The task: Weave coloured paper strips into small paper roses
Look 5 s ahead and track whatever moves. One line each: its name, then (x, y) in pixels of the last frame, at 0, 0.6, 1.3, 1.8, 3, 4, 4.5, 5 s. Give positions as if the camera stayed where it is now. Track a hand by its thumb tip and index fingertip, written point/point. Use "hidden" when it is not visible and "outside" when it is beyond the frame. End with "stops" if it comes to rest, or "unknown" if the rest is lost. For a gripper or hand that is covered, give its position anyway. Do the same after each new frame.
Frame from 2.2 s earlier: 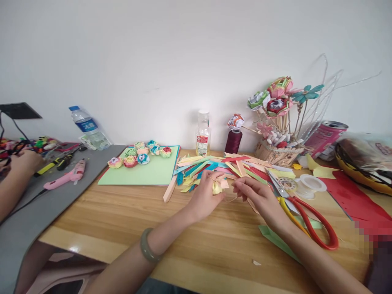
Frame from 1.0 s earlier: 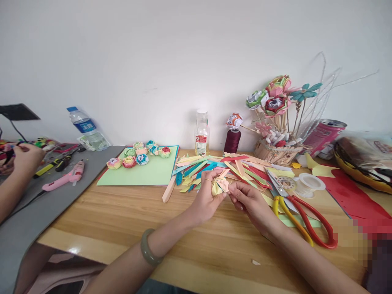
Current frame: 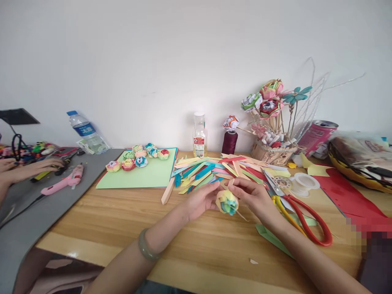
yellow, pink and teal paper rose with string: (227, 202) (225, 204) (225, 205) (227, 207) (223, 205) (224, 210) stops
left hand: (220, 183)/(226, 192) (226, 191)/(226, 194) (225, 191)/(222, 192) (225, 193)/(223, 193) (224, 193)/(219, 193) (222, 195)/(221, 196) (220, 199)/(219, 199) (221, 200)/(219, 201)
right hand: (228, 186)/(227, 193) (224, 189)/(221, 191) (226, 190)/(228, 197) (226, 193)/(229, 197) (221, 193)/(226, 196) (225, 196)/(224, 199) (227, 197)/(224, 201) (226, 198)/(224, 203)

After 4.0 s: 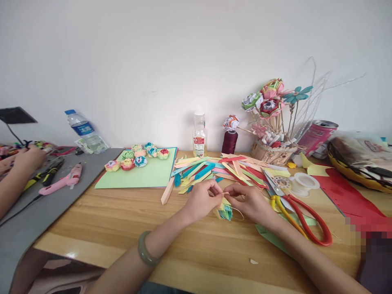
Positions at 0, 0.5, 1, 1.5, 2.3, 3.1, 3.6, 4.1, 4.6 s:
yellow, pink and teal paper rose with string: (224, 210) (223, 211) (223, 211) (224, 204) (219, 190) (220, 188) (226, 198) (224, 204) (224, 205)
left hand: (222, 195)/(221, 196) (220, 199)/(219, 199) (221, 200)/(219, 201) (223, 192)/(224, 189) (232, 202)/(222, 181) (226, 194)/(221, 179) (221, 185)/(236, 194) (227, 193)/(231, 191) (230, 194)/(227, 195)
right hand: (225, 196)/(224, 199) (227, 197)/(224, 201) (226, 198)/(224, 203) (229, 193)/(225, 194) (225, 190)/(230, 199) (233, 180)/(241, 193) (230, 184)/(230, 191) (226, 190)/(224, 192) (226, 191)/(227, 195)

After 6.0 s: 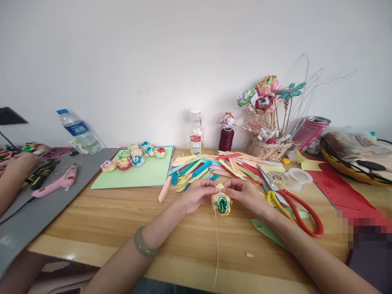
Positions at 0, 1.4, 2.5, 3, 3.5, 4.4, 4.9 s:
yellow, pink and teal paper rose with string: (221, 203) (218, 205) (214, 186) (214, 186) (215, 186) (214, 190) (219, 188)
left hand: (223, 190)/(218, 190) (214, 191)/(213, 189) (221, 194)/(216, 179) (224, 194)/(216, 179) (218, 182)/(225, 178) (202, 169)/(223, 176) (212, 174)/(224, 171)
right hand: (220, 189)/(221, 192) (223, 194)/(223, 196) (219, 186)/(222, 194) (219, 186)/(223, 194) (218, 202)/(216, 172) (213, 207)/(211, 174) (216, 199)/(212, 180)

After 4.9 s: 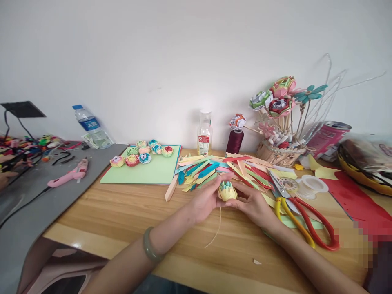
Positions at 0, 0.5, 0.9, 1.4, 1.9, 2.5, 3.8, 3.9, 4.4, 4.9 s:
yellow, pink and teal paper rose with string: (227, 191) (229, 194) (226, 196) (232, 189) (222, 175) (214, 172) (209, 172) (212, 171) (223, 181) (222, 180)
left hand: (221, 177)/(233, 174) (228, 182)/(236, 187) (233, 189)/(229, 192) (221, 176)/(236, 190) (220, 175)/(221, 169) (207, 165)/(217, 173) (204, 165)/(216, 172) (206, 165)/(219, 170) (218, 174)/(234, 176) (232, 190)/(226, 170)
right hand: (224, 202)/(219, 182) (227, 198)/(218, 192) (225, 196)/(215, 194) (234, 197)/(226, 178) (234, 192)/(220, 184) (237, 184)/(229, 191) (226, 207)/(223, 214) (234, 196)/(228, 189) (228, 202)/(221, 181) (237, 185)/(230, 182)

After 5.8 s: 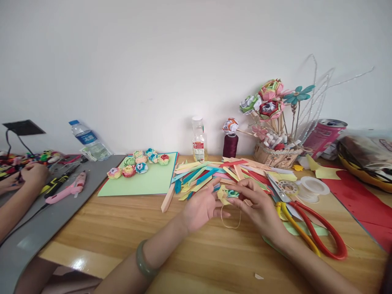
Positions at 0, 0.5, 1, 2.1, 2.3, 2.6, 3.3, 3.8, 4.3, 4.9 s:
yellow, pink and teal paper rose with string: (227, 194) (222, 190) (219, 190) (225, 197) (227, 197) (230, 191) (227, 196) (228, 193) (221, 190) (220, 197)
left hand: (215, 187)/(225, 177) (215, 185)/(224, 181) (224, 196)/(220, 179) (235, 211)/(231, 182) (236, 213)/(233, 183) (220, 197)/(223, 186) (219, 195)/(218, 192) (216, 184)/(231, 197) (215, 184)/(221, 182) (217, 187)/(224, 187)
right hand: (231, 196)/(225, 188) (233, 192)/(231, 191) (228, 195)/(227, 194) (229, 194)/(219, 188) (232, 195)/(221, 185) (232, 197)/(228, 185) (224, 207)/(230, 191) (230, 201)/(231, 187) (230, 195)/(228, 180) (227, 200)/(221, 188)

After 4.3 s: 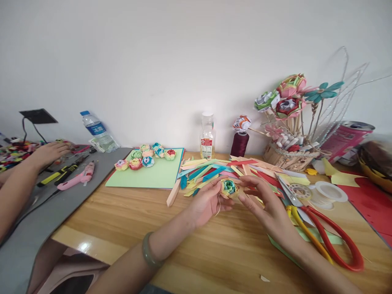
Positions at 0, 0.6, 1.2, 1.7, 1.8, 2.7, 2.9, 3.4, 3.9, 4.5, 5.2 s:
left hand: (223, 182)/(229, 181) (225, 186)/(233, 186) (224, 187)/(232, 183) (226, 187)/(231, 181) (226, 189)/(230, 180) (231, 195)/(238, 189) (231, 196)/(237, 194) (233, 198)/(236, 198) (236, 197)/(236, 184) (235, 198)/(235, 187) (234, 197)/(234, 186)
right hand: (239, 195)/(237, 180) (235, 199)/(229, 187) (241, 192)/(236, 191) (237, 199)/(236, 202) (235, 198)/(235, 204) (233, 199)/(238, 201) (234, 200)/(238, 205) (236, 202)/(237, 202) (237, 198)/(235, 200) stops

